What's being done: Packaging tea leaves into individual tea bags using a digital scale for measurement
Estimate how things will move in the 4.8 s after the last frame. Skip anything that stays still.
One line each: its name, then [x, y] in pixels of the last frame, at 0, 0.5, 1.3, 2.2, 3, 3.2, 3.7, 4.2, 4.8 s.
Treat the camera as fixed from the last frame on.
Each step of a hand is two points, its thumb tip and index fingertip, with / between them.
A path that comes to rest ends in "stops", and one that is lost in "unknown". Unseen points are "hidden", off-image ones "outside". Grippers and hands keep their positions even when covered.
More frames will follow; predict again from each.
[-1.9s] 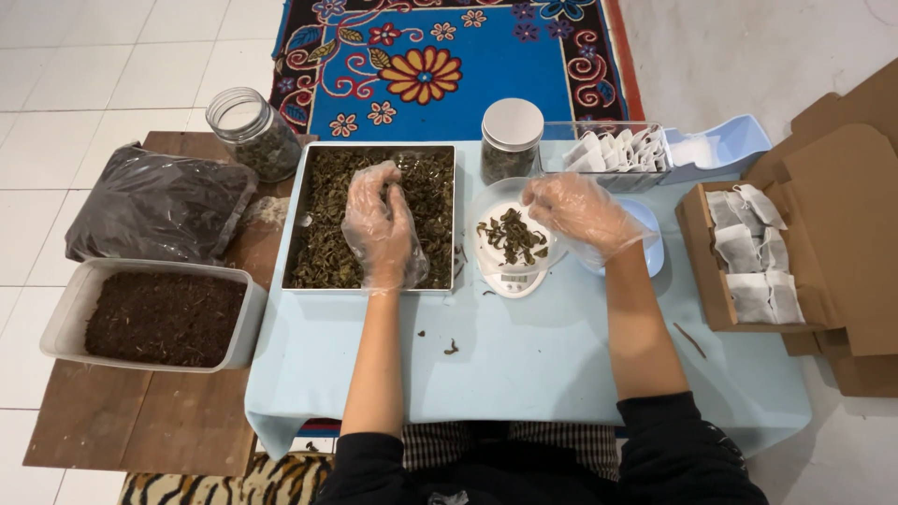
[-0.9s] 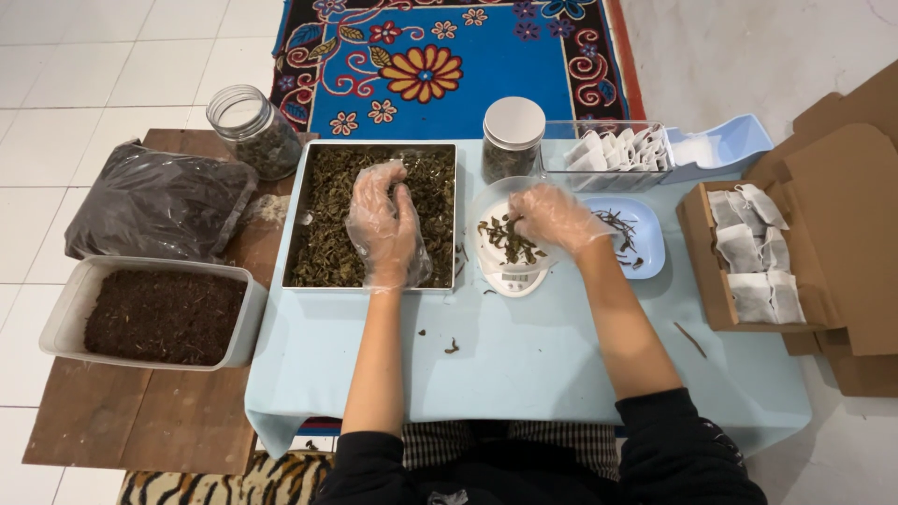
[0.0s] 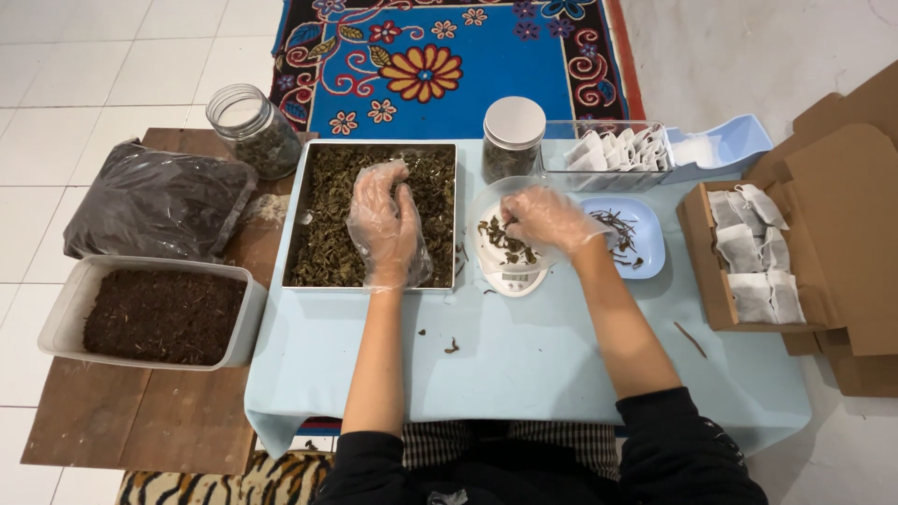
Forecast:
left hand: [401, 184]/[405, 171] [403, 184]/[405, 171] [406, 185]/[408, 171] [406, 185]/[409, 170] [408, 185]/[410, 171] [407, 184]/[409, 170] [409, 186]/[410, 170] [495, 217]/[499, 210] [515, 241]/[513, 234]
right hand: [512, 234]/[516, 225] [519, 206]/[526, 204] [606, 201]/[603, 196] [526, 245]/[524, 241] [517, 236]/[522, 235] [522, 230]/[520, 229] [529, 228]/[531, 225] [533, 229]/[539, 225] [527, 244]/[532, 234]

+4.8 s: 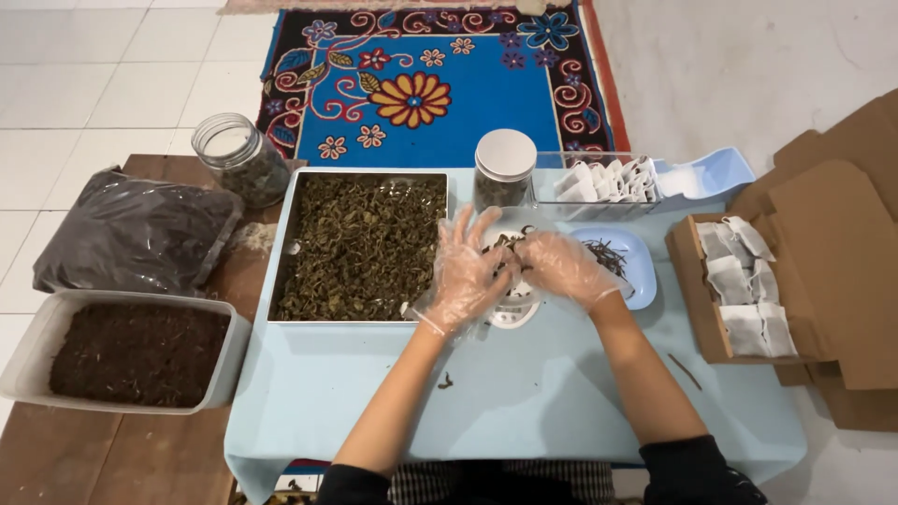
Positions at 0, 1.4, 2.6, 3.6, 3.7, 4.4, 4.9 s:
left hand: [511, 273]/[510, 266] [513, 254]/[497, 259] [492, 234]/[489, 241] [480, 239]/[482, 231] [482, 241]/[482, 232] [482, 241]/[484, 234] [466, 228]/[471, 226]
right hand: [523, 274]/[527, 264] [522, 260]/[519, 255] [624, 233]/[634, 244] [526, 259]/[515, 244] [532, 255]/[525, 242] [521, 255]/[517, 249] [521, 244]/[519, 242]

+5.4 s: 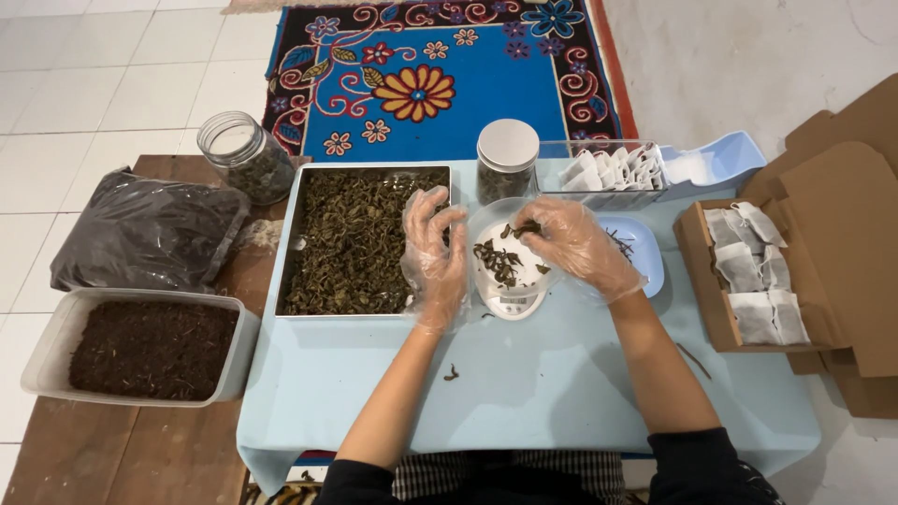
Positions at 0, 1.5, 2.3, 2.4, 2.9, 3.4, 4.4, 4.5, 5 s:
left hand: [464, 223]/[466, 219] [469, 260]/[458, 225] [473, 250]/[460, 223] [473, 248]/[460, 222] [476, 244]/[463, 222] stops
right hand: [518, 242]/[515, 230] [484, 263]/[474, 244] [518, 271]/[510, 259] [521, 257]/[517, 250] [525, 241]/[519, 242] [522, 242]/[520, 240] [538, 233]/[531, 234] [542, 231]/[532, 233] [541, 234]/[536, 240]

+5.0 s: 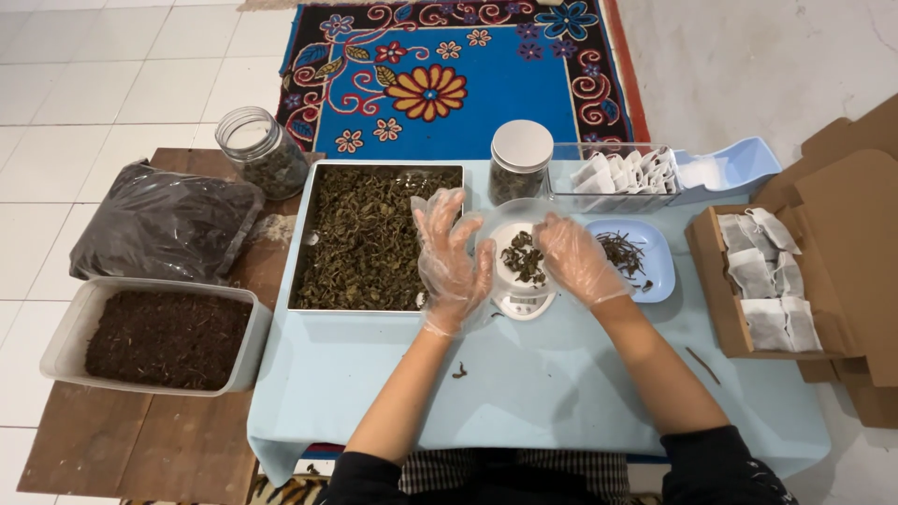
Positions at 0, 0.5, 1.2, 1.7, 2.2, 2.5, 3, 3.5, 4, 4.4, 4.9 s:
left hand: [492, 241]/[483, 225] [491, 238]/[481, 222] [502, 256]/[485, 224] [509, 268]/[484, 228] [506, 265]/[485, 230] [508, 261]/[485, 227] [503, 254]/[484, 227] [499, 254]/[481, 226] [500, 259]/[481, 229] [503, 258]/[484, 229] [503, 253]/[487, 227]
right hand: [553, 236]/[547, 241] [551, 226]/[547, 229] [545, 229]/[536, 220] [452, 237]/[432, 198] [528, 239]/[513, 228] [526, 231]/[523, 231] [530, 237]/[527, 227] [455, 240]/[451, 229] [504, 266]/[507, 262] [533, 244]/[529, 244] [564, 226]/[563, 220]

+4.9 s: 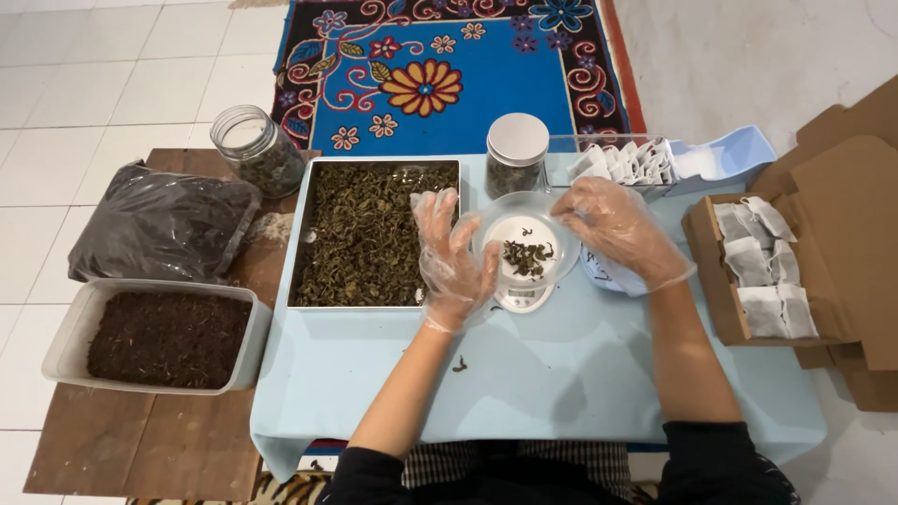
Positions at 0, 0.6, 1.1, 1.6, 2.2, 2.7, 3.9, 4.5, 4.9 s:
white tea bag: hidden hidden hidden hidden hidden hidden [614, 171] [640, 185] [754, 242]
left hand: [499, 247]/[483, 221] [511, 241]/[497, 238] [543, 295]/[526, 263] [538, 279]/[538, 278] [535, 289]/[544, 286] [521, 262]/[511, 222] [502, 235]/[489, 207] [500, 227]/[486, 198] [503, 227]/[489, 199]
right hand: [561, 220]/[559, 214] [548, 215]/[548, 209] [504, 212]/[512, 166] [543, 185]/[578, 128] [483, 229]/[490, 176] [565, 182]/[564, 178] [622, 162]/[625, 172] [664, 181]/[665, 157] [778, 234]/[770, 214]

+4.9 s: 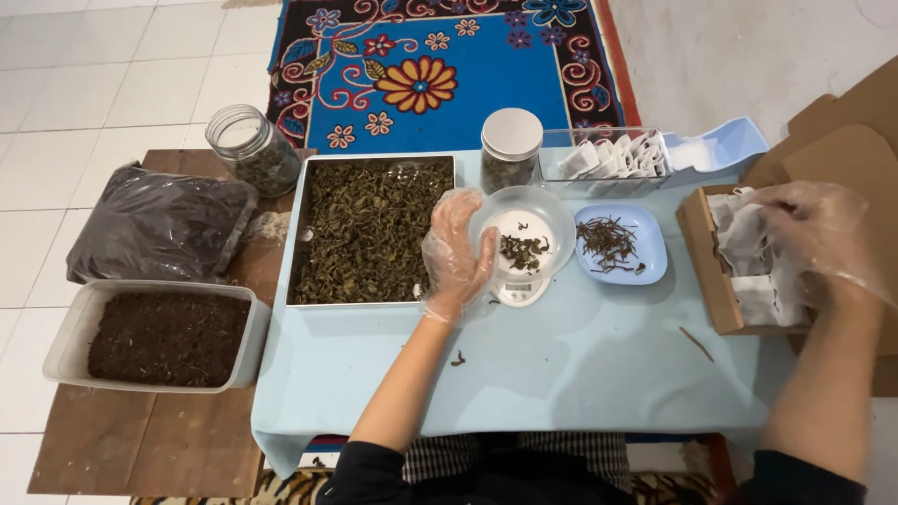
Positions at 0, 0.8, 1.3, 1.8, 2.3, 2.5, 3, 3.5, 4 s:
white tea bag: [745, 229] [732, 213] [727, 212] [732, 205] stops
right hand: [769, 220]/[761, 200] [743, 202]/[731, 187] [727, 233]/[715, 220] [690, 254]/[717, 219] [720, 249]/[735, 226] [724, 243]/[734, 218] [612, 171]/[626, 168] [582, 160]/[612, 147] [601, 146]/[605, 148]

